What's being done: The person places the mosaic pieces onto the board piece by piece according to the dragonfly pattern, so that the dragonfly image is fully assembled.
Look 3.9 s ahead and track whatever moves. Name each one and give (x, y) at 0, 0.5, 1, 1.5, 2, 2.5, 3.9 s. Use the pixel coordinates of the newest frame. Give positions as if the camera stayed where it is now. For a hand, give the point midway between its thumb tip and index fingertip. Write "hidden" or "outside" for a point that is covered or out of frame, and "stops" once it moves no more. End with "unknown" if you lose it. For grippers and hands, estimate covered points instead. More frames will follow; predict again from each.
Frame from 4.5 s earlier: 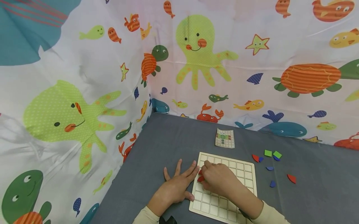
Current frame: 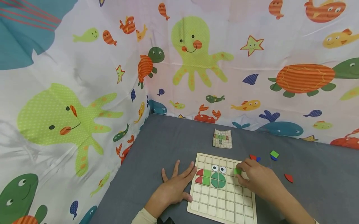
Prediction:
light green square tile: (238, 171) (232, 178) stops
right hand: (238, 173) (232, 180) (231, 181) (230, 181) (233, 181) (248, 175) (291, 178)

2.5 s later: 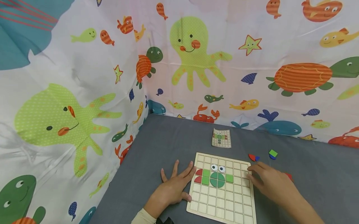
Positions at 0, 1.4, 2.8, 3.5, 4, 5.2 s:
red quarter-circle tile: (289, 176) (285, 172) (236, 179) stops
right hand: (247, 174) (289, 177) (237, 178) (235, 180) (236, 180) (273, 156)

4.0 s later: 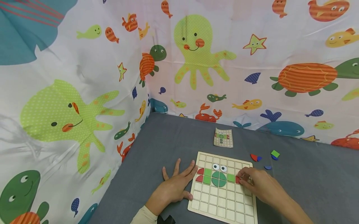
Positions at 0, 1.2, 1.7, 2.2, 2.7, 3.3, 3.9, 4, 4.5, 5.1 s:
light green square tile: (275, 154) (274, 153) (274, 153) (271, 150) (268, 147) (269, 150) (252, 158) (248, 163) (232, 181) (231, 185)
right hand: (238, 180) (275, 157) (277, 155) (272, 152) (267, 148) (266, 149) (249, 160) (245, 164) (230, 183) (229, 186)

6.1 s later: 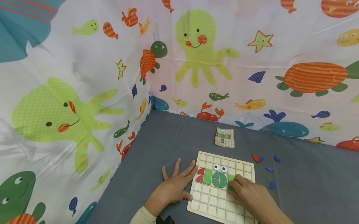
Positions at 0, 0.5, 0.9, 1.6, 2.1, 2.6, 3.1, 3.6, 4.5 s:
red quarter-circle tile: (255, 158) (255, 158) (255, 158) (255, 158) (255, 155) (257, 155) (254, 161) (250, 173) (241, 189)
right hand: (230, 190) (237, 184) (256, 170) (258, 161) (257, 159) (260, 157) (256, 161) (251, 174) (242, 190)

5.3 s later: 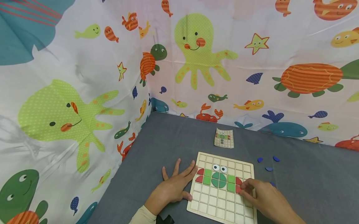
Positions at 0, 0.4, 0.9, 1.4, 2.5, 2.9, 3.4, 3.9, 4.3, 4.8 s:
small dark blue tile: (273, 184) (273, 184) (273, 184) (273, 184) hidden hidden (269, 181) (265, 182) (252, 180) (220, 190)
right hand: (239, 190) (239, 191) (258, 184) (270, 185) (267, 180) (266, 182) (263, 183) (263, 181) (250, 182) (220, 190)

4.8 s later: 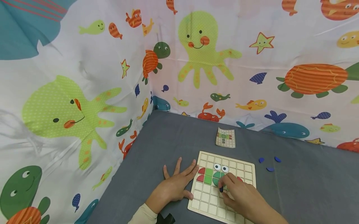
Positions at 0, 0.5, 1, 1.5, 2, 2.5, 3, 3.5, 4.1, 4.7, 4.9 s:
right hand: (221, 190) (216, 192) (217, 193) (216, 194) (215, 198) (217, 195) (221, 193) (247, 173) (273, 169) (268, 169) (266, 168)

